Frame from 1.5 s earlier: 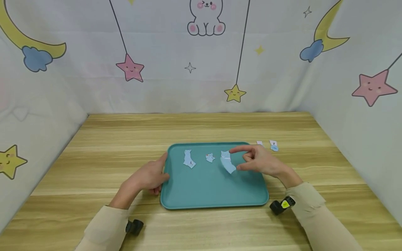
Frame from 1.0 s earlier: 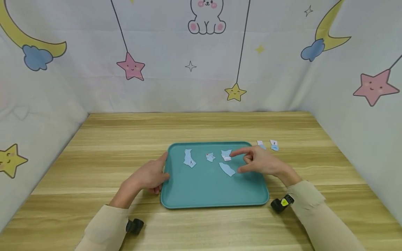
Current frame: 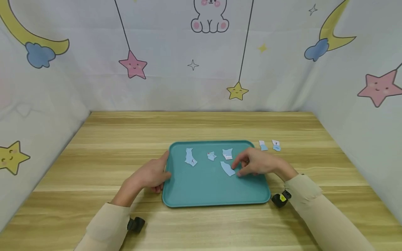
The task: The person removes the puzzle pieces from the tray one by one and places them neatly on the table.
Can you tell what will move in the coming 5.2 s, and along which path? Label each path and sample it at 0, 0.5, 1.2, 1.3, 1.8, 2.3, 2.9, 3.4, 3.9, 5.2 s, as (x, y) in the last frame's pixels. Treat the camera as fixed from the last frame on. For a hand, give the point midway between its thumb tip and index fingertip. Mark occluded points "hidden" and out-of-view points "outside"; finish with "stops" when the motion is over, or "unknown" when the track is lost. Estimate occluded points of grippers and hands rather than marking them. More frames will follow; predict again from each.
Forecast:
long narrow light blue puzzle piece: (228, 169) (228, 169) (227, 170) (228, 169) (230, 169) (235, 167) (243, 164) (252, 162) (261, 160) (274, 156)
right hand: (231, 171) (224, 166) (223, 168) (223, 168) (226, 167) (231, 166) (239, 163) (248, 161) (258, 160) (269, 156)

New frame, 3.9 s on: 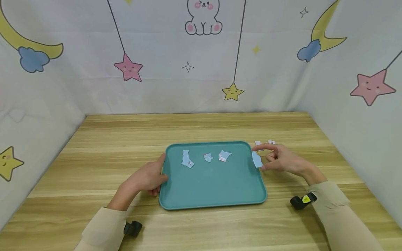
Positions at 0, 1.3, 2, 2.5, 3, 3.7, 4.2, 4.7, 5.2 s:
long narrow light blue puzzle piece: (257, 160) (269, 156) (276, 153) (282, 149) (286, 148) stops
right hand: (253, 160) (265, 156) (272, 152) (276, 149) (280, 147) (282, 145) stops

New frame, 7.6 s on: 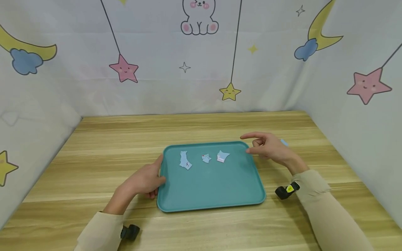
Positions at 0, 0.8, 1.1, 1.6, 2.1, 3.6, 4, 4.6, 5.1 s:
right hand: (240, 144) (230, 148) (227, 148) (223, 149) (219, 152) (218, 156) (217, 156) (217, 156) (220, 156)

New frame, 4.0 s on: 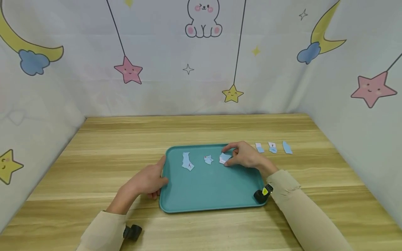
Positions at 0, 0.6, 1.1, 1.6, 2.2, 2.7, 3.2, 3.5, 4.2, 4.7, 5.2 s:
wide blue puzzle piece with white and pink edge: (225, 158) (224, 159) (228, 159) (232, 158) (238, 157) (247, 157) (257, 159) (261, 161) (265, 163) stops
right hand: (220, 158) (219, 158) (223, 158) (227, 158) (234, 156) (242, 156) (252, 159) (255, 161) (260, 162) stops

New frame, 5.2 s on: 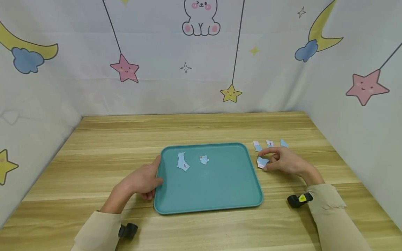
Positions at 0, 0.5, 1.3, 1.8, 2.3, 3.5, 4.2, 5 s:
right hand: (257, 162) (257, 162) (257, 162) (257, 162) (257, 162) (257, 154) (253, 149) (240, 147)

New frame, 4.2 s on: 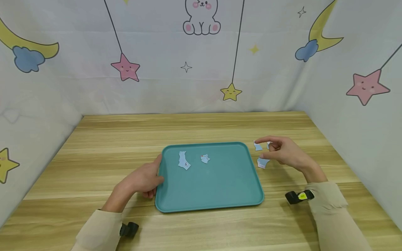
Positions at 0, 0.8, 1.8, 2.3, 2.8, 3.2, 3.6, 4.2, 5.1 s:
right hand: (253, 149) (240, 147) (219, 150) (210, 152) (206, 155) (204, 156) (204, 157) (205, 157) (211, 153)

